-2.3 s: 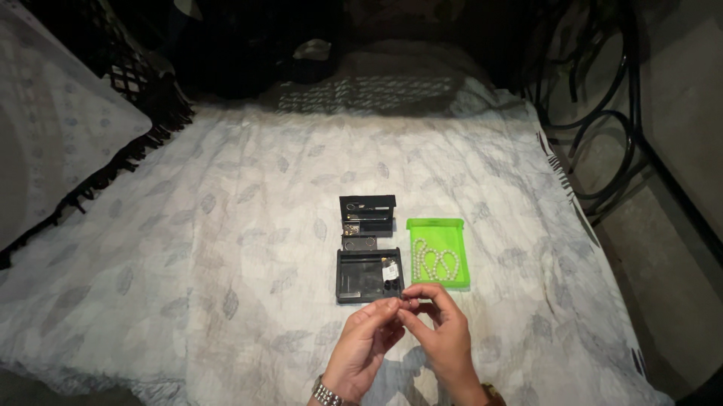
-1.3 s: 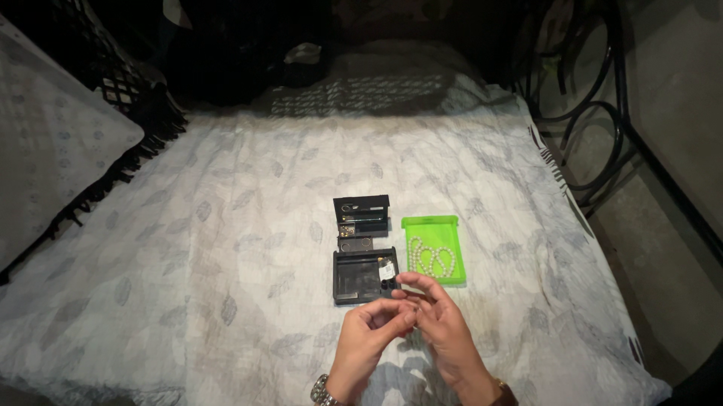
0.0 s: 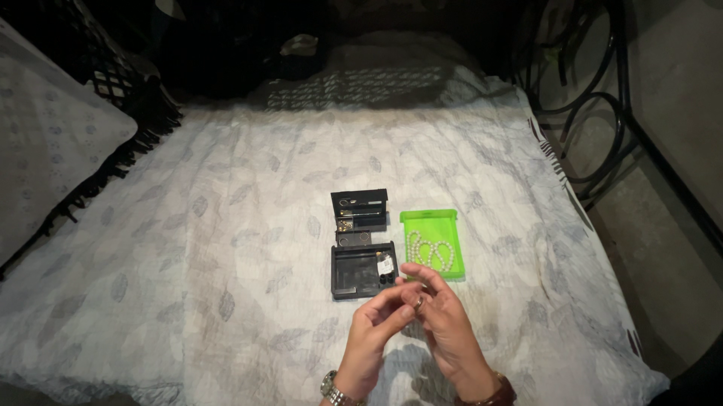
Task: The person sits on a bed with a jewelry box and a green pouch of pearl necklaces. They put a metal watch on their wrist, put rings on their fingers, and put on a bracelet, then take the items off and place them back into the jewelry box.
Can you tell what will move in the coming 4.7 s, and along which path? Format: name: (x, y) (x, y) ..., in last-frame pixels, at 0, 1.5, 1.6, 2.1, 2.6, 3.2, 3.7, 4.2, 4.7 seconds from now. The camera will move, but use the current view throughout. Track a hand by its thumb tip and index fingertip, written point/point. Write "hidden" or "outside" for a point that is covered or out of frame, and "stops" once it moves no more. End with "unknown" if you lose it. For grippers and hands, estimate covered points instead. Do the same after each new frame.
thin metal band ring: (418, 303) (420, 302) (420, 302) (424, 307) (424, 307) (428, 309) (431, 310) (435, 314) (437, 315)
left hand: (409, 310)/(415, 292) (415, 307)/(417, 303) (415, 306)/(418, 301) (419, 313)/(425, 305) (419, 312)/(425, 300) (419, 316)/(423, 294) (422, 315)/(427, 293) (427, 317)/(436, 305) (431, 318)/(436, 307)

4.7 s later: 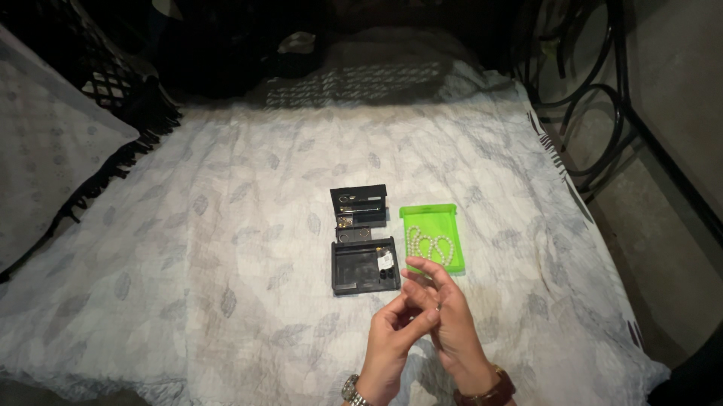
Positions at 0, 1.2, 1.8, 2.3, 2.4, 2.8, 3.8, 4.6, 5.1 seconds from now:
thin metal band ring: (437, 309) (435, 308) (433, 309) (432, 310) (432, 311) (426, 294) (413, 312) (424, 314) (442, 315)
wide silver signet ring: (343, 235) (343, 235) (343, 235) (343, 235) (343, 235) (343, 235) hidden (398, 278) (415, 278)
left hand: (431, 312)/(436, 301) (426, 313)/(431, 303) (430, 311)/(435, 306) (424, 312)/(431, 310) (424, 314)/(431, 310) (389, 274)/(392, 265) (338, 244)/(336, 247) (392, 284)/(400, 285) (389, 285)/(405, 284)
right hand: (408, 284)/(410, 261) (411, 280)/(402, 268) (411, 282)/(405, 267) (406, 283)/(407, 265) (407, 284)/(408, 266) (406, 268)/(402, 257) (395, 287)/(390, 282) (401, 295)/(401, 273) (417, 291)/(422, 276)

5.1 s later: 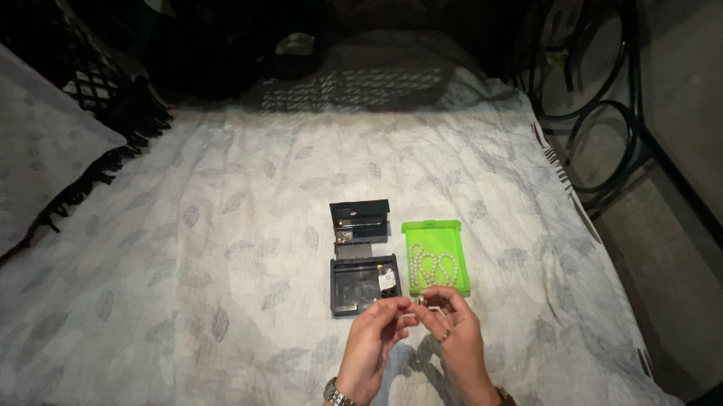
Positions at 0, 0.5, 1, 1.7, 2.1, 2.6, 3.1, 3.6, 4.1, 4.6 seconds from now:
thin metal band ring: (445, 336) (458, 333) (457, 345) (458, 351) (456, 349) (457, 351) (455, 353) (452, 352) (453, 349) (443, 336)
wide silver signet ring: (419, 300) (434, 296) (420, 312) (416, 321) (416, 322) (416, 323) (416, 325) (413, 323) (412, 321) (401, 309)
left hand: (390, 304)/(407, 303) (400, 308)/(411, 302) (414, 314)/(403, 311) (415, 311)/(410, 300) (418, 314)/(410, 296) (419, 315)/(411, 298) (420, 316)/(413, 299) (418, 314)/(410, 296) (417, 311)/(409, 295) (405, 297)/(399, 285)
right hand: (419, 311)/(424, 294) (432, 303)/(433, 292) (428, 320)/(416, 303) (424, 329)/(409, 305) (421, 325)/(410, 314) (420, 327)/(407, 314) (420, 328)/(407, 310) (417, 331)/(408, 319) (418, 325)/(404, 314) (413, 313)/(400, 298)

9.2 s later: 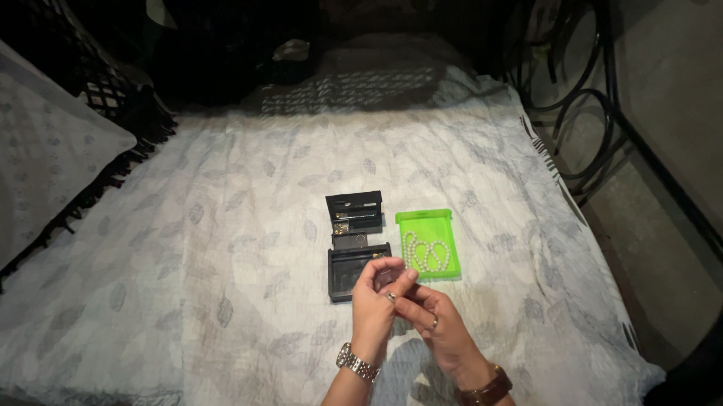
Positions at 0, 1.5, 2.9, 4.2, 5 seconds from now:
thin metal band ring: (434, 324) (435, 304) (417, 316) (414, 319) (436, 319)
wide silver signet ring: (391, 298) (406, 327) hidden (360, 253) (367, 301)
thin gold ring: (360, 240) (360, 240) hidden hidden (405, 281)
left hand: (411, 274)/(400, 264) (419, 293)/(415, 268) (356, 255)/(355, 254) (357, 248)/(359, 248) (392, 281)/(397, 288)
right hand: (402, 302)/(388, 292) (426, 274)/(413, 260) (405, 294)/(402, 280) (406, 300)/(404, 283) (406, 295)/(409, 270)

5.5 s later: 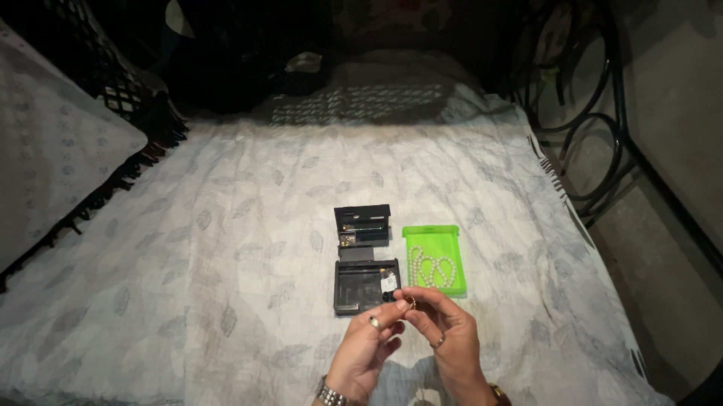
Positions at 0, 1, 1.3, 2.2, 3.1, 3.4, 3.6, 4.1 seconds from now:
thin metal band ring: (438, 341) (440, 344) (445, 346) (473, 326) (475, 334) (471, 335) stops
wide silver signet ring: (374, 323) (376, 327) (377, 327) (422, 391) (422, 403) stops
thin gold ring: (409, 302) (410, 306) (412, 306) (443, 286) (438, 302) (432, 306) stops
left hand: (401, 304)/(405, 309) (398, 307)/(407, 314) (399, 307)/(408, 315) (445, 371)/(443, 298) (446, 391)/(457, 339) (443, 389)/(453, 341) stops
right hand: (409, 313)/(406, 290) (406, 322)/(409, 295) (415, 316)/(413, 296) (452, 294)/(446, 278) (441, 311)/(438, 277) (435, 314)/(433, 279) stops

